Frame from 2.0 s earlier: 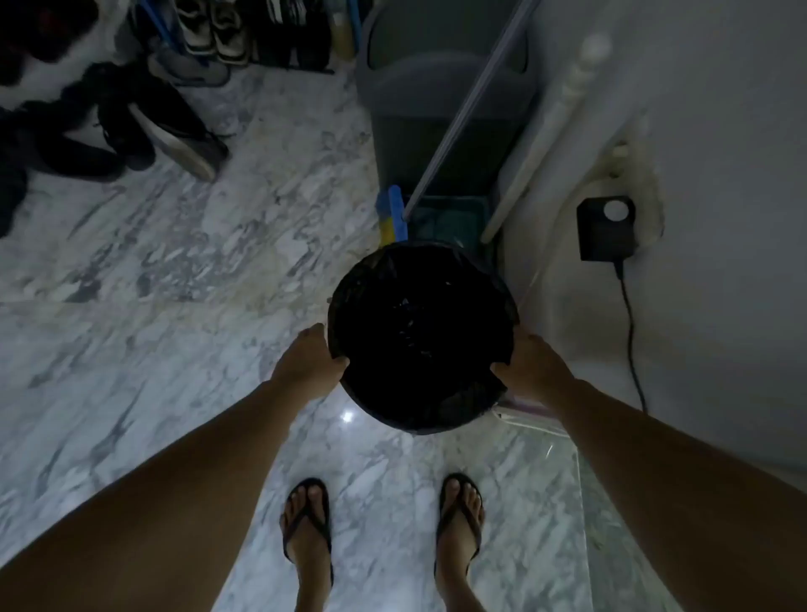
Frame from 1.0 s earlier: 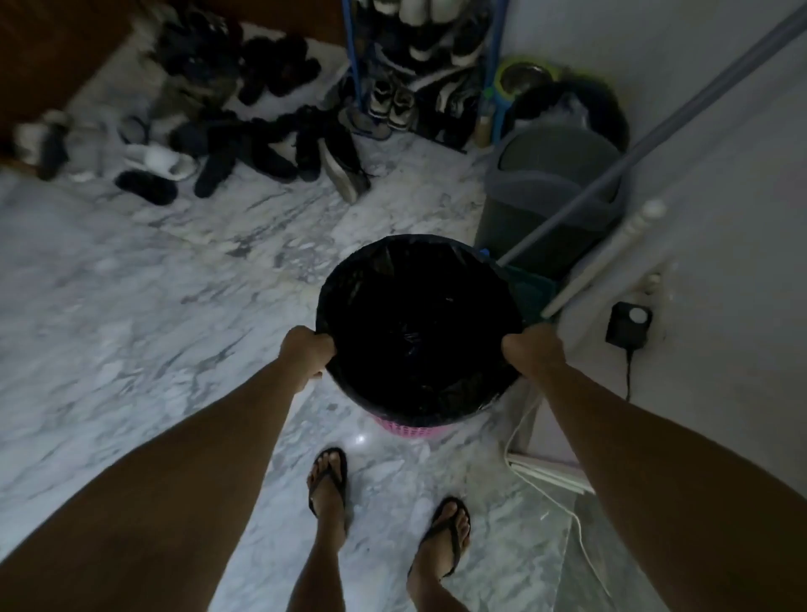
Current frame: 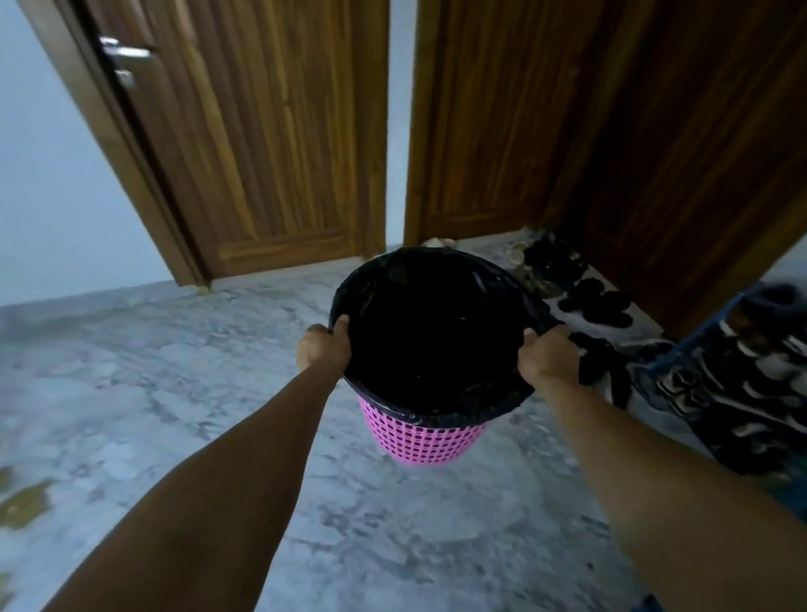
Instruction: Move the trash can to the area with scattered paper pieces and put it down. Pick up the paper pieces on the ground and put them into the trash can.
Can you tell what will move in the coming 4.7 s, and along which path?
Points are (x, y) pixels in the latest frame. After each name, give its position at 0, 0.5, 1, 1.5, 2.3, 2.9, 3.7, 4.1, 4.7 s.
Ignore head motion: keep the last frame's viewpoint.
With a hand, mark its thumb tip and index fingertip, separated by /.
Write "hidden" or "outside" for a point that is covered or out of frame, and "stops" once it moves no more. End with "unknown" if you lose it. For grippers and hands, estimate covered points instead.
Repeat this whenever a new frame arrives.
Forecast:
pink trash can with black liner: (436, 353) (277, 307) (122, 296) outside outside outside outside outside outside
left hand: (342, 313)/(332, 340) (154, 287)/(157, 322) outside outside outside outside outside outside outside
right hand: (531, 328)/(556, 333) (341, 254)/(366, 253) (167, 218)/(195, 209) outside outside outside outside outside outside

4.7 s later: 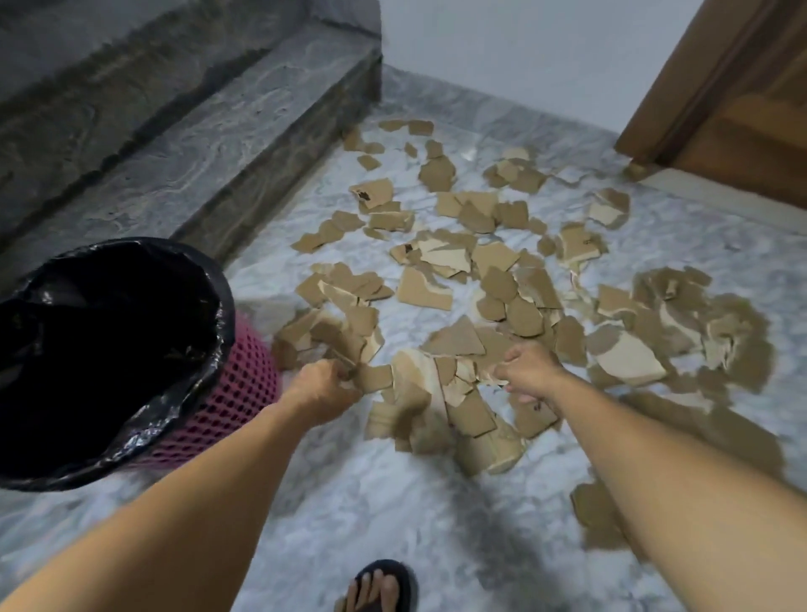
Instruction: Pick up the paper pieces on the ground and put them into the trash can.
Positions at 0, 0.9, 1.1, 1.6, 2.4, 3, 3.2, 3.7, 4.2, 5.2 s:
handful of torn cardboard pieces: (406, 401) (419, 401) (423, 398) (429, 390) (410, 374) (233, 324) (87, 325) (67, 376) (128, 417) hidden
handful of torn cardboard pieces: (494, 366) (506, 380) (507, 382) (498, 383) (506, 366) (381, 286) (259, 265) (136, 320) (176, 376) hidden
left hand: (360, 386)/(350, 380) (440, 400)/(372, 398) (441, 391)/(374, 387) (448, 393)/(403, 377) (421, 384)/(402, 370) (256, 316)/(213, 295) (111, 309)/(60, 292) (82, 353)/(37, 363) (140, 348)/(116, 362) (406, 463)/(432, 385)
right hand: (493, 372)/(502, 376) (512, 366)/(561, 374) (513, 370)/(555, 372) (496, 381)/(518, 370) (502, 370)/(507, 358) (370, 286)/(386, 262) (252, 246)/(276, 219) (132, 309)/(163, 294) (201, 283)/(206, 282) (473, 484)/(478, 393)

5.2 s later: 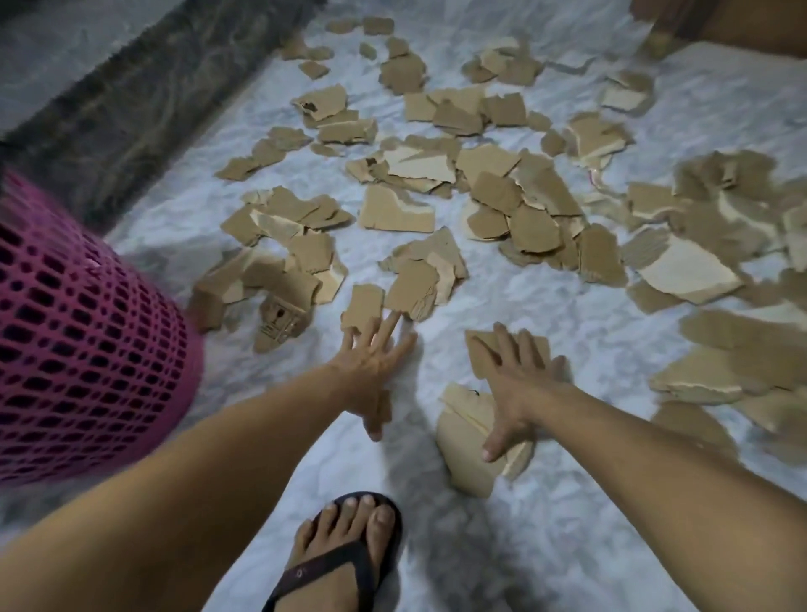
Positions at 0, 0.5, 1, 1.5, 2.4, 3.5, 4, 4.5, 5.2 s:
pink trash can with black liner: (83, 341) (83, 341) (83, 341) (83, 341) (83, 341) (83, 341) (83, 341) (83, 341) (52, 316)
handful of cardboard scraps with black print: (267, 297) (267, 297) (260, 279) (271, 290) (288, 268) (270, 240) (14, 49) outside outside
handful of flat cardboard scraps: (485, 416) (457, 327) (459, 309) (436, 224) (370, 261) (377, 219) (265, 21) outside hidden
left hand: (382, 438)/(412, 326) (375, 341)/(371, 290) (315, 292)/(264, 275) (276, 278)/(197, 284) (316, 281)/(259, 271) (283, 228)/(265, 229) (42, 10)/outside outside outside
right hand: (483, 458)/(477, 327) (474, 348)/(484, 312) (447, 323)/(505, 299) (443, 219)/(451, 207) (363, 257)/(389, 243) (371, 211)/(390, 189) outside outside outside

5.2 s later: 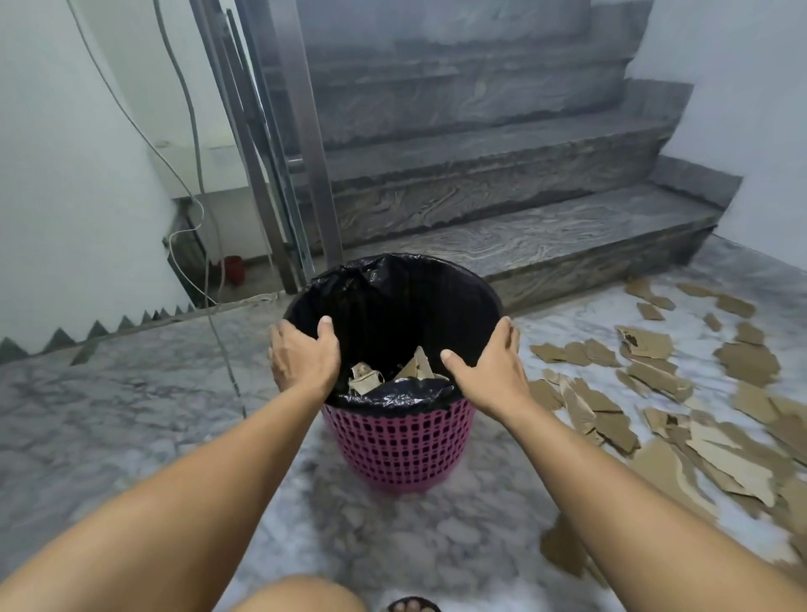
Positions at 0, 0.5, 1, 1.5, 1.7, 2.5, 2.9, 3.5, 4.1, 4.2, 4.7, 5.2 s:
pink trash can with black liner: (396, 375) (419, 361) (425, 347) (407, 333) stops
handful of brown cardboard scraps: (590, 410) (590, 410) (590, 410) (590, 410) (590, 410) (584, 414) (585, 414) (605, 421) (615, 443) (615, 449) (632, 372) (539, 220)
handful of pale cardboard scraps: (671, 477) (671, 477) (671, 477) (671, 477) (671, 477) (673, 472) (684, 461) (708, 461) (699, 473) (702, 477) (770, 417) (690, 230)
left hand: (321, 316)/(290, 326) (363, 305)/(312, 304) (377, 285)/(339, 295) (475, 284)/(447, 272) (588, 345)/(569, 352) (569, 449)/(558, 396) (567, 444)/(538, 391) (615, 432)/(585, 364) (613, 454)/(604, 425) (617, 456)/(597, 417) (641, 384)/(616, 343) (548, 232)/(521, 210)
right hand: (446, 348)/(505, 313) (497, 328)/(535, 319) (502, 316)/(541, 302) (612, 338)/(628, 357) (716, 383)/(705, 413) (656, 482)/(689, 463) (674, 470)/(697, 447) (708, 470)/(747, 422) (682, 472)/(692, 445) (685, 478)/(696, 454) (758, 426)/(773, 406) (679, 251)/(692, 227)

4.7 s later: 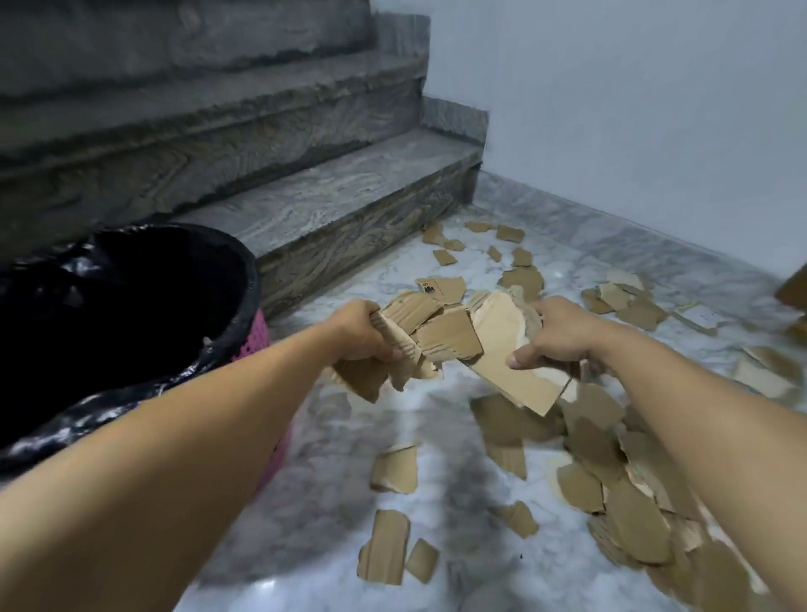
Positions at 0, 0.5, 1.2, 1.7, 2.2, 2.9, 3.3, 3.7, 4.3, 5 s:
pink trash can with black liner: (126, 341) (126, 341) (126, 341) (196, 375) (267, 350) (304, 327) stops
handful of brown cardboard scraps: (403, 338) (179, 177) outside (71, 408) (71, 408) hidden hidden hidden hidden hidden
handful of pale cardboard scraps: (517, 351) (342, 159) (86, 208) (128, 368) (128, 368) hidden hidden hidden hidden hidden
bunch of small cardboard scraps: hidden hidden hidden (385, 518) (385, 518) (385, 518) (385, 518) (391, 520) (389, 531) (438, 567)
bunch of torn cardboard scraps: hidden hidden hidden hidden hidden (519, 573) (519, 573) (513, 523) (432, 556) (552, 598)
left hand: (404, 354)/(381, 310) (175, 195)/(146, 165) outside outside (141, 399)/(56, 315) (266, 373)/(230, 321) (383, 561)/(375, 452) (372, 563)/(416, 463) (379, 540)/(404, 499) (432, 557)/(448, 553)
right hand: (509, 364)/(521, 336) (338, 192)/(362, 155) (43, 218)/(102, 174) (205, 308)/(216, 301) (279, 342)/(346, 286) (416, 403)/(457, 367) (483, 514)/(506, 502) (509, 527)/(522, 493) (436, 566)/(442, 527) (560, 610)/(552, 597)

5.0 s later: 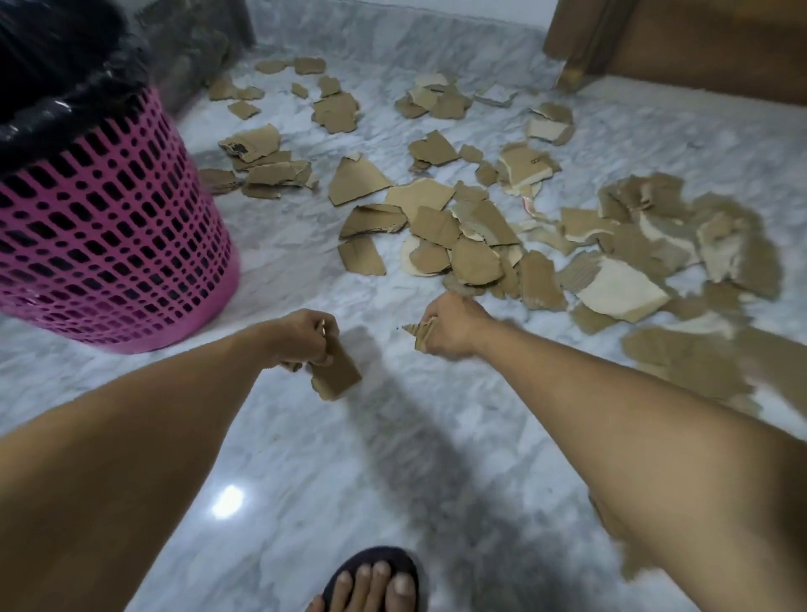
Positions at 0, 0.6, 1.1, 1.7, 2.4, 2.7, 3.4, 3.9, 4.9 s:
bunch of small cardboard scraps: (328, 363) (609, 337) (638, 423) (627, 426) (594, 349) (599, 365) (574, 258) outside outside
bunch of torn cardboard scraps: (420, 332) (725, 405) (645, 508) (625, 504) (696, 409) (681, 395) (696, 296) (473, 21) (46, 123)
left hand: (320, 360)/(329, 346) (594, 317)/(617, 319) (660, 440)/(641, 388) (647, 452)/(637, 395) (609, 390)/(590, 324) (605, 363)/(607, 345) (580, 249)/(576, 238) outside outside
right hand: (429, 338)/(423, 336) (729, 428)/(738, 425) (673, 526)/(683, 470) (643, 546)/(676, 487) (692, 411)/(757, 405) (686, 406)/(728, 394) (691, 301)/(724, 271) (447, 10)/outside outside

